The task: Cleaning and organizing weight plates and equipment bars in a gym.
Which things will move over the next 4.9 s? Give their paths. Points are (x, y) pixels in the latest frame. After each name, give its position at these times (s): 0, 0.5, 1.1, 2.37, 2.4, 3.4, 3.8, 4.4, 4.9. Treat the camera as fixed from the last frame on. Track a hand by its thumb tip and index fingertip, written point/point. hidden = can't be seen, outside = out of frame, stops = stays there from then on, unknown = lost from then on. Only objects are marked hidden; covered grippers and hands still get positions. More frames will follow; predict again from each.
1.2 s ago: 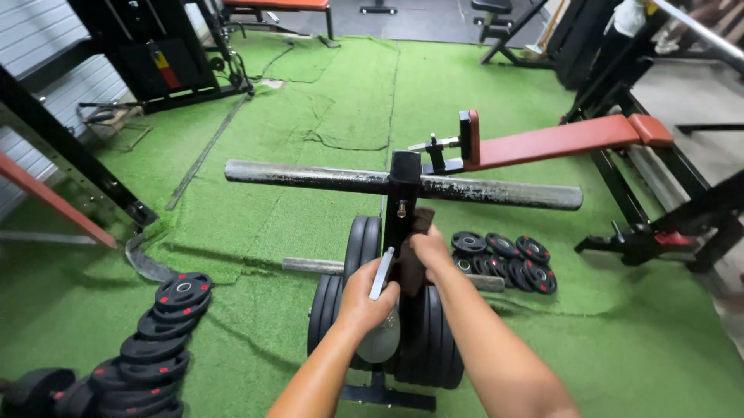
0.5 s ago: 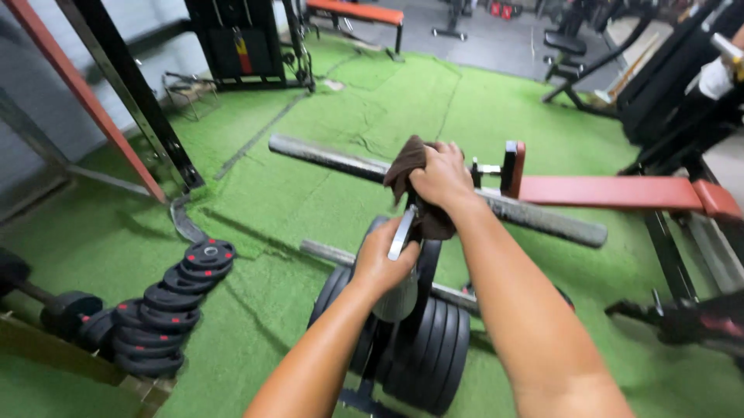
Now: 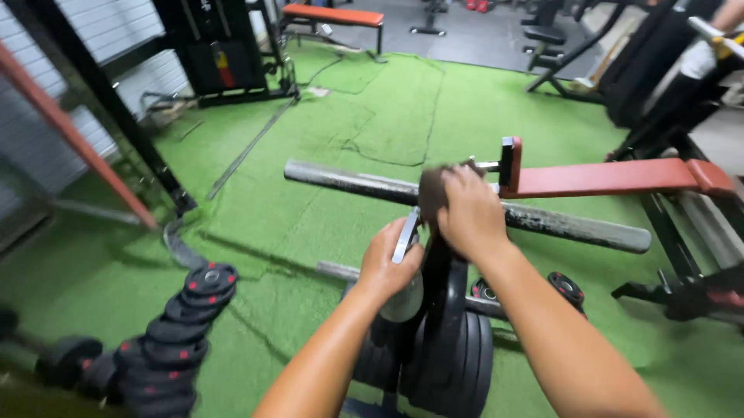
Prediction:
spray bottle with white trigger: (402, 275) (328, 245) (319, 230) (335, 227) (332, 227) (312, 253) (305, 247) (272, 232) (260, 232)
brown cleaning cloth: (437, 193) (372, 185) (393, 195) (401, 357) (401, 353) (416, 248) (415, 245) (393, 270) (421, 217)
left hand: (416, 245)/(414, 227) (346, 224)/(343, 192) (338, 218)/(343, 194) (337, 231)/(337, 208) (335, 231)/(335, 208) (323, 253)/(343, 239) (319, 247)/(337, 231) (285, 231)/(301, 219) (273, 228)/(294, 213)
right hand: (447, 206)/(446, 174) (371, 190)/(376, 172) (402, 197)/(408, 173) (401, 319)/(433, 298) (396, 316)/(429, 296) (385, 235)/(401, 219) (383, 233)/(394, 223) (381, 277)/(390, 263) (446, 207)/(446, 197)

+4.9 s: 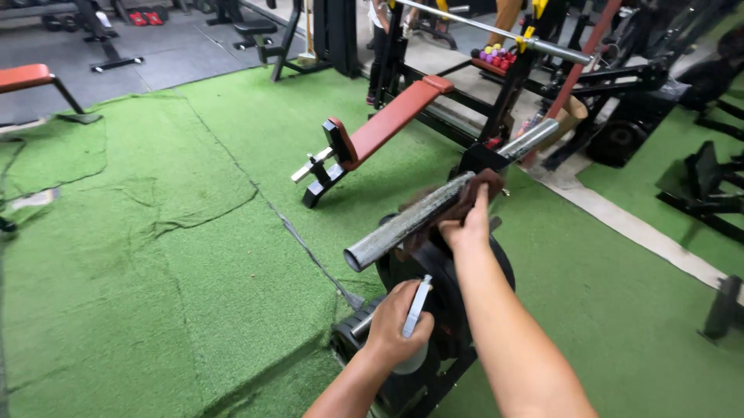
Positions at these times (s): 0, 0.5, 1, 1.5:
spray bottle with white trigger: (412, 333) (342, 329) (348, 372) (379, 388)
brown cleaning cloth: (459, 207) (381, 240) (443, 244) (397, 239)
left hand: (423, 315)/(423, 285) (352, 309)/(347, 282) (353, 346)/(346, 315) (382, 366)/(373, 335)
right hand: (484, 184)/(464, 179) (404, 216)/(369, 216) (450, 236)/(433, 221) (417, 252)/(384, 224)

